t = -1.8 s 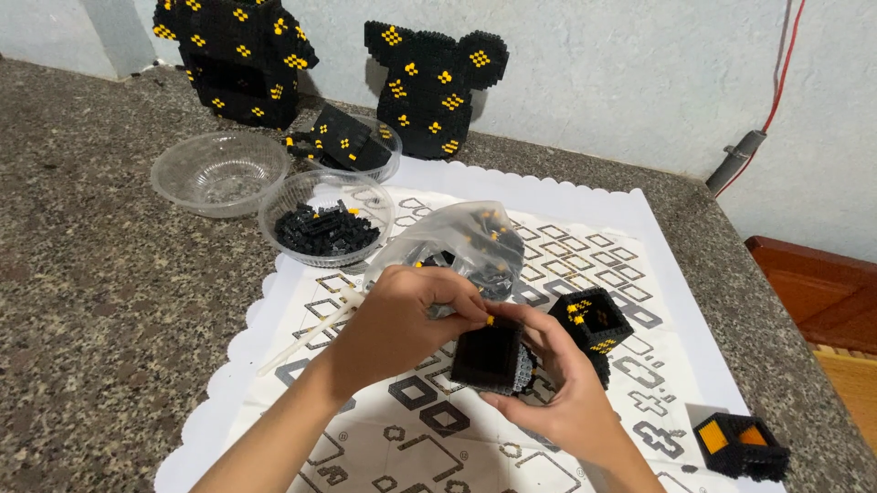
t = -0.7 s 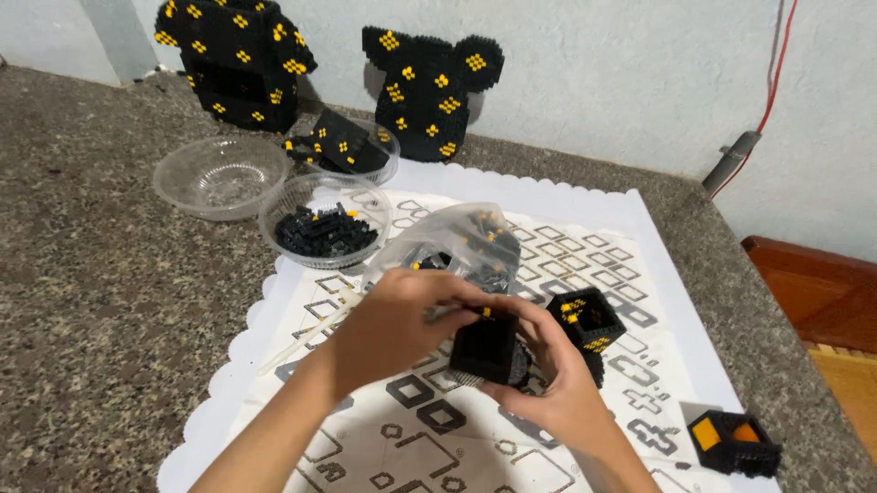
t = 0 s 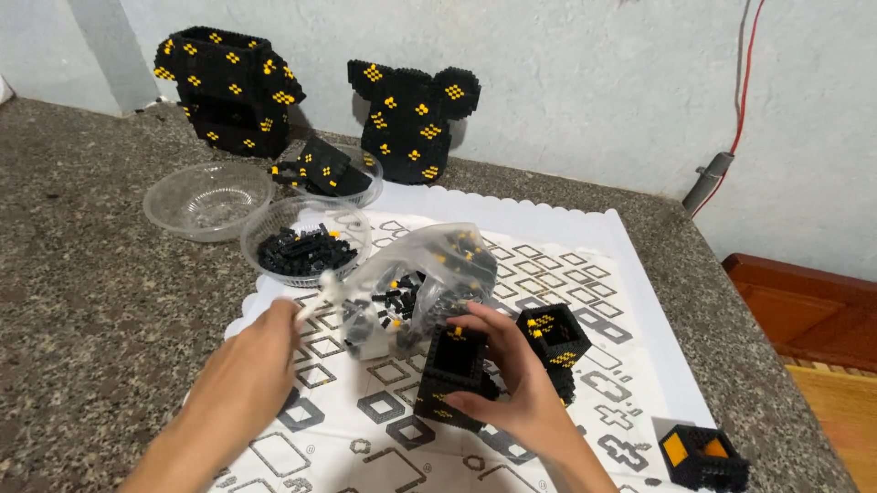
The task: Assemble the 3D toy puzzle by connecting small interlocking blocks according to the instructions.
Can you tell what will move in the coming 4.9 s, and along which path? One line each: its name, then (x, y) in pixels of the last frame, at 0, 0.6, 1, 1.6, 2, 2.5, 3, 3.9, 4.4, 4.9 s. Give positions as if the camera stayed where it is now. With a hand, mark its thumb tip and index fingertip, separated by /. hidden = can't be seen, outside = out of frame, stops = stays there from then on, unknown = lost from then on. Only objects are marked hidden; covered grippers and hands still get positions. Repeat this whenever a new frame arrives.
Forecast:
black and yellow hollow block leg section: (454, 377) (462, 382) (461, 385) (459, 385) (461, 384) (465, 377) (466, 377) (469, 387) (470, 370) (461, 362)
small white plastic hammer: (302, 314) (442, 310) (446, 320) (430, 340) (439, 295) (437, 328) (442, 328) (449, 337) (361, 295) (335, 309)
left hand: (289, 342)/(290, 348) (393, 349)/(454, 290) (465, 297)/(408, 362) (383, 367)/(453, 314) (386, 340)/(445, 276) (393, 360)/(459, 306) (403, 361)/(453, 306) (430, 359)/(460, 312) (352, 308)/(372, 286) (352, 308)/(367, 302)
right hand: (448, 396)/(468, 306) (459, 400)/(484, 304) (459, 404)/(482, 307) (458, 401)/(476, 309) (459, 402)/(474, 312) (463, 396)/(476, 309) (463, 397)/(477, 312) (466, 409)/(477, 319) (467, 391)/(480, 315) (458, 376)/(469, 308)

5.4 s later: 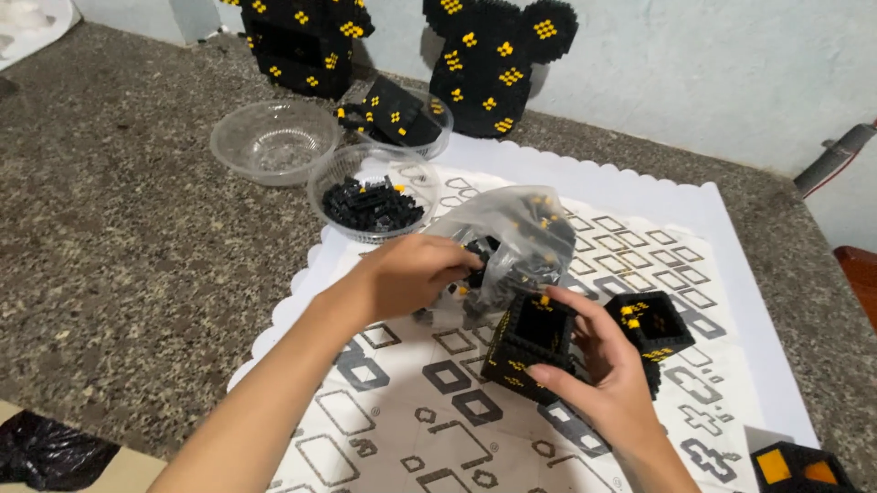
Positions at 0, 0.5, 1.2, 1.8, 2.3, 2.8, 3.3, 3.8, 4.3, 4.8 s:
small white plastic hammer: (382, 297) (352, 308) stops
left hand: (461, 272)/(478, 268) (484, 299)/(496, 242) (455, 277)/(475, 246) (450, 278)/(471, 239) (438, 256)/(465, 243) (445, 262)/(468, 267) (460, 264)/(477, 263) (523, 289)/(535, 285) (527, 302)/(545, 299) (530, 300)/(541, 298)
right hand: (531, 363)/(549, 292) (531, 364)/(546, 291) (532, 364)/(548, 290) (530, 365)/(547, 290) (532, 366)/(548, 291) (531, 372)/(557, 284) (525, 376)/(548, 294) stops

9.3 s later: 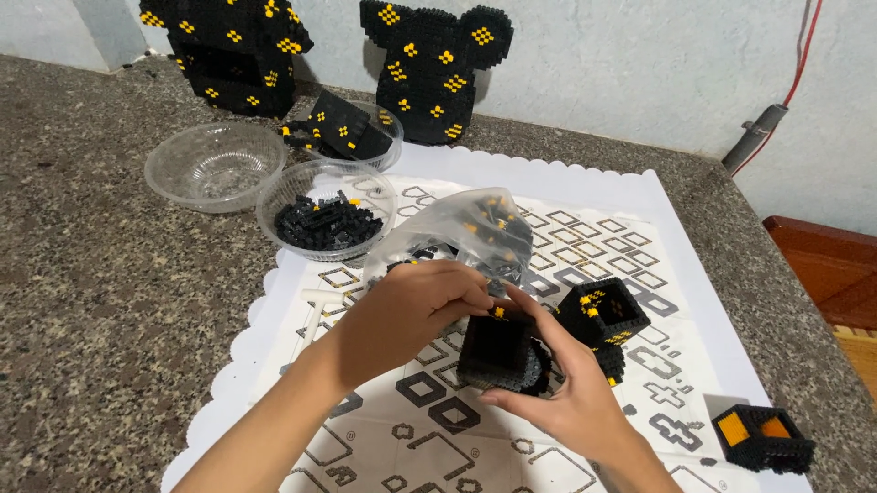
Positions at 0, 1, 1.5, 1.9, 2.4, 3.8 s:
black and yellow hollow block leg section: (500, 353) (496, 355) (498, 361) (520, 387) (537, 390) (530, 393)
small white plastic hammer: (310, 333) (310, 333) (310, 333) (326, 340) (345, 349) (470, 335)
left hand: (480, 305)/(484, 307) (473, 313)/(482, 318) (444, 313)/(496, 312) (426, 328)/(411, 317) (360, 353)/(337, 352) (420, 373)/(469, 309)
right hand: (480, 392)/(506, 285) (479, 398)/(503, 287) (481, 390)/(507, 282) (502, 417)/(520, 300) (527, 423)/(528, 305) (522, 428)/(521, 308)

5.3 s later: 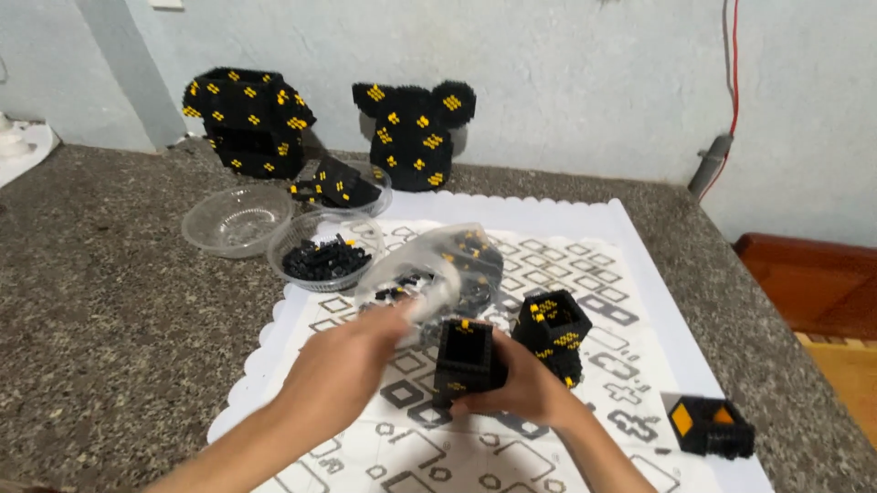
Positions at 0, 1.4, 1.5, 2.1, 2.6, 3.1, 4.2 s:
small white plastic hammer: (411, 312) (420, 313) (423, 302) (419, 254) (415, 301) (414, 296) (383, 261)
left hand: (395, 344)/(411, 343) (409, 319)/(417, 334) (404, 312)/(433, 312) (401, 256)/(410, 278) (402, 294)/(388, 324) (399, 288)/(398, 311) (369, 265)/(379, 256)
right hand: (455, 409)/(454, 335) (447, 397)/(450, 338) (446, 398)/(449, 338) (447, 398)/(451, 340) (444, 401)/(448, 348) (443, 400)/(445, 345) (441, 385)/(449, 314)

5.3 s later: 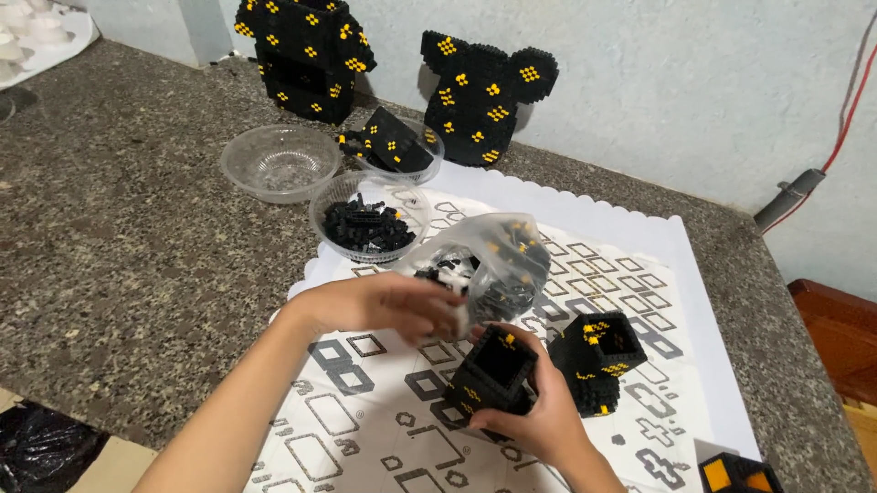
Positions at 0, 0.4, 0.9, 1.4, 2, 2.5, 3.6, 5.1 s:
black and yellow hollow block leg section: (491, 377) (490, 378) (495, 373) (505, 378) (502, 392) (493, 392) (492, 395) (518, 379)
left hand: (425, 333)/(468, 302) (409, 253)/(429, 235) (400, 242)/(421, 225) (402, 243)/(423, 227) (399, 230)/(421, 219) (427, 260)/(445, 253) (423, 275)/(450, 254) (427, 275)/(441, 269)
right hand: (463, 422)/(490, 328) (461, 419)/(488, 327) (474, 423)/(494, 318) (488, 413)/(505, 319) (482, 406)/(497, 330) (471, 416)/(502, 305) (470, 417)/(489, 327) (486, 409)/(517, 345)

